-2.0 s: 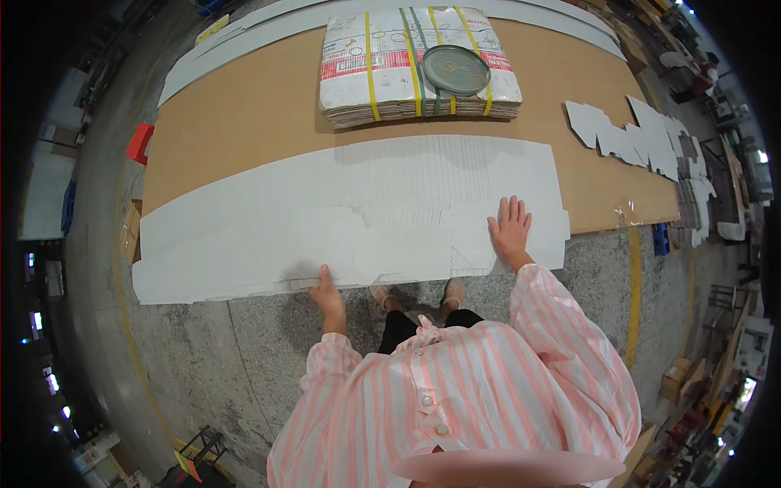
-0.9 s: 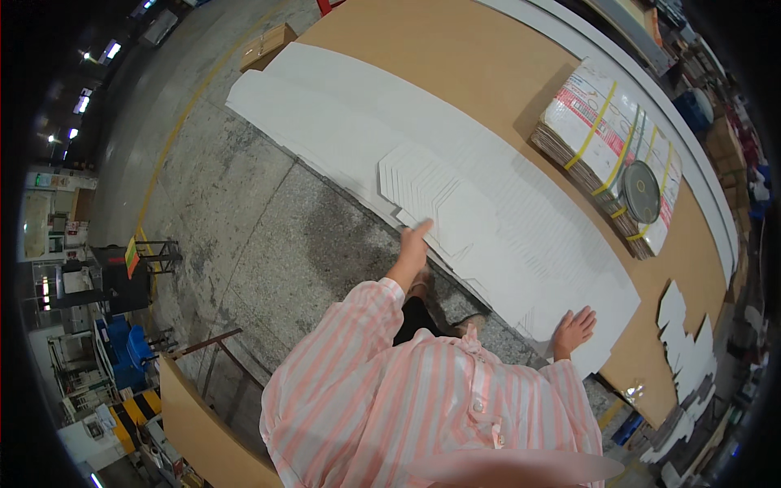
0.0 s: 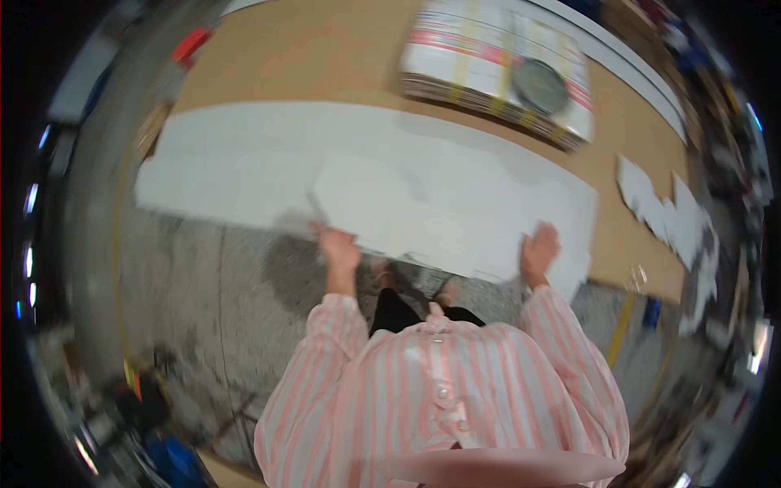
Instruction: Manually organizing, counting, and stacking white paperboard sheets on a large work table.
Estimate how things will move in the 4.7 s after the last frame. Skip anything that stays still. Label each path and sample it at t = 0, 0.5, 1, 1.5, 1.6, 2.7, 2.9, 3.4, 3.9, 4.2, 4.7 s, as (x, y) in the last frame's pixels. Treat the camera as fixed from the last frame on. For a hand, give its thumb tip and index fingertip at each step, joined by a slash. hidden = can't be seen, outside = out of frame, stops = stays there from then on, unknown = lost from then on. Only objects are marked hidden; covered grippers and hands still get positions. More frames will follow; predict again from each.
fanned stack of white paperboard sheets: (384, 189) (415, 190) (427, 191) (385, 189) (383, 189) (428, 191) (433, 191) (435, 194) (493, 243) (500, 220) (486, 204)
left hand: (325, 217)/(344, 207) (345, 217)/(349, 217) (349, 215)/(348, 218) (344, 211)/(341, 204) (346, 205)/(343, 198) (337, 194)/(341, 195) (339, 193)/(343, 195) (387, 183)/(394, 173) (522, 172)/(529, 172) (517, 148)/(521, 148) (479, 126)/(484, 124)

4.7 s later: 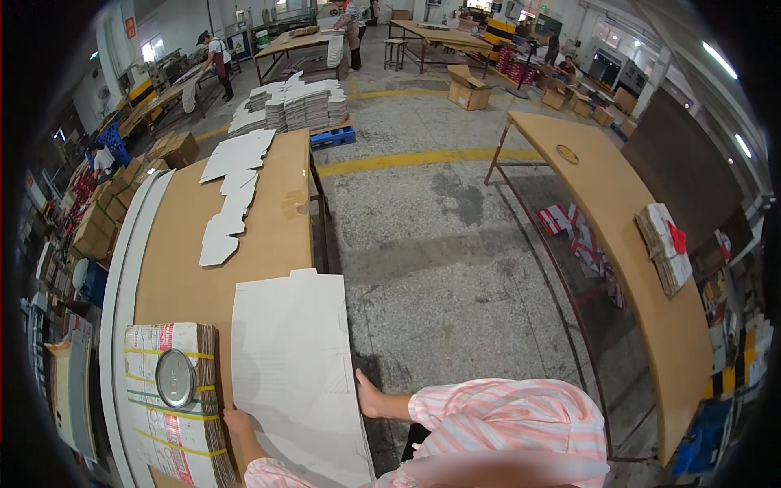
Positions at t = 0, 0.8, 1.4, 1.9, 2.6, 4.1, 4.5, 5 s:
fanned stack of white paperboard sheets: (295, 390) (315, 468) outside outside outside outside outside outside
left hand: (235, 411)/(231, 405) (286, 482)/(284, 475) outside/(307, 479) (324, 487)/(322, 486) outside outside outside outside
right hand: (354, 370)/(334, 385) (390, 418)/(384, 426) (363, 425)/(346, 429) (362, 447)/(350, 449) (360, 455)/(358, 456) (365, 476)/(361, 475) (367, 475)/(361, 478) unknown

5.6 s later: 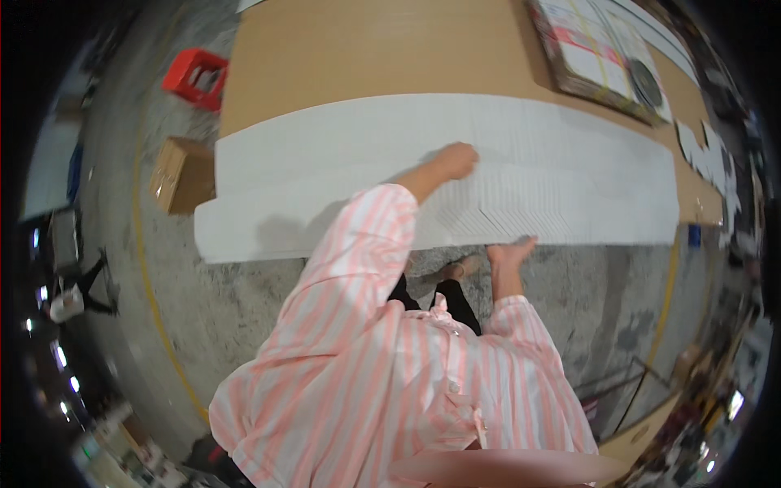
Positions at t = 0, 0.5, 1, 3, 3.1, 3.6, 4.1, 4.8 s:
fanned stack of white paperboard sheets: (464, 177) (462, 176) (425, 197) (378, 176) (376, 178) (388, 161) (365, 170) (367, 170)
left hand: (469, 167)/(472, 165) (443, 159)/(452, 159) (435, 178)/(436, 176) (442, 172)/(441, 170) (438, 173)/(438, 171) (448, 173)/(447, 171) (435, 171)/(436, 168) (423, 171)/(421, 167)
right hand: (537, 234)/(515, 215) (526, 246)/(501, 239) (519, 231)/(492, 219) (493, 225)/(481, 210) (498, 224)/(480, 211) (522, 232)/(509, 226) (509, 226)/(490, 215) (495, 226)/(474, 219)

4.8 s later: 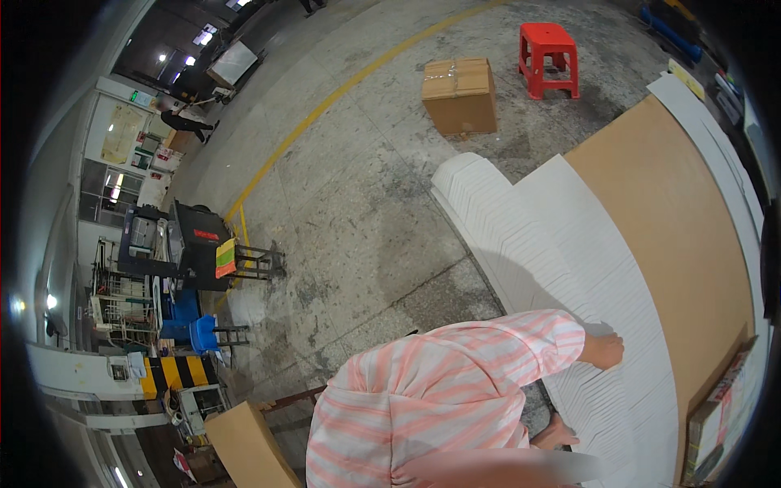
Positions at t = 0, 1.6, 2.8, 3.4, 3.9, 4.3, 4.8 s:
fanned stack of white paperboard sheets: (586, 311) (594, 354) (590, 339) (590, 332) (602, 350) (605, 367) (606, 377)
left hand: (606, 363)/(608, 359) (594, 337)/(597, 339) (578, 294)/(578, 298) (569, 279)/(570, 282) (576, 288)/(576, 289) (605, 350)/(607, 349) (600, 351)/(600, 348)
right hand: (582, 436)/(577, 414) (570, 427)/(575, 405) (513, 370)/(511, 369) (496, 346)/(501, 345) (494, 342)/(496, 337) (546, 405)/(536, 400) (578, 431)/(589, 435)

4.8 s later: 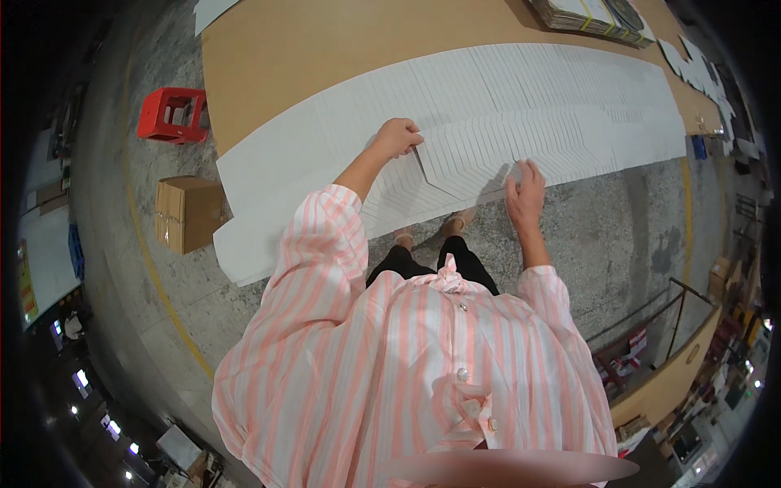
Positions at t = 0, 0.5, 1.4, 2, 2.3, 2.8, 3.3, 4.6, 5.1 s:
fanned stack of white paperboard sheets: (454, 134) (454, 133) (449, 135) (459, 130) (461, 129) (460, 127) (433, 134) (411, 142) (425, 140)
left hand: (419, 140)/(418, 139) (423, 142)/(419, 139) (412, 144)/(412, 140) (409, 148)/(409, 139) (406, 151)/(405, 141) (408, 149)/(405, 137) (368, 144)/(373, 137) (352, 156)/(356, 154) (368, 159)/(362, 160)

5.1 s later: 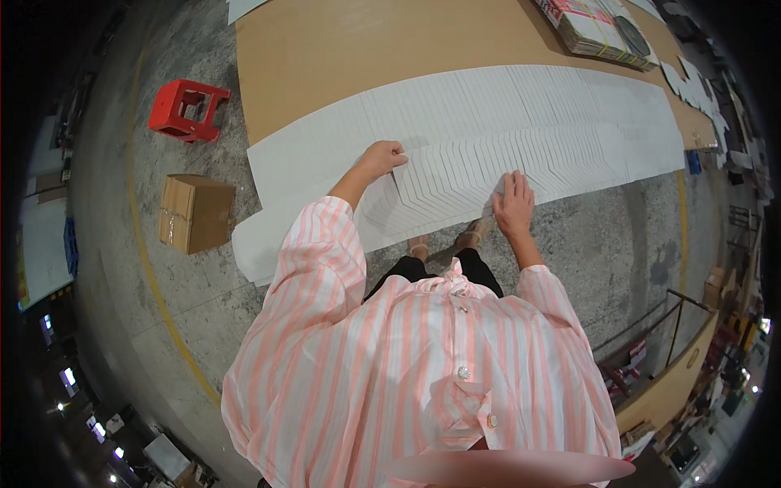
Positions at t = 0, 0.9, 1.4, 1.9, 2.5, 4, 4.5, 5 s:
fanned stack of white paperboard sheets: (464, 146) (437, 152) (428, 155) (418, 156) (428, 159) (470, 142) (443, 153) (449, 144)
left hand: (407, 160)/(401, 162) (355, 169)/(365, 166) (332, 167)/(340, 157) (365, 226)/(362, 214) (369, 213)/(382, 212) (378, 213)/(391, 222) (351, 221)/(352, 223) (363, 168)/(369, 163)
right hand: (498, 196)/(510, 174) (433, 251)/(436, 246) (428, 259)/(426, 252) (451, 249)/(450, 242) (470, 246)/(466, 235) (549, 154)/(561, 137) (538, 164)/(543, 151) (429, 247)/(433, 241)

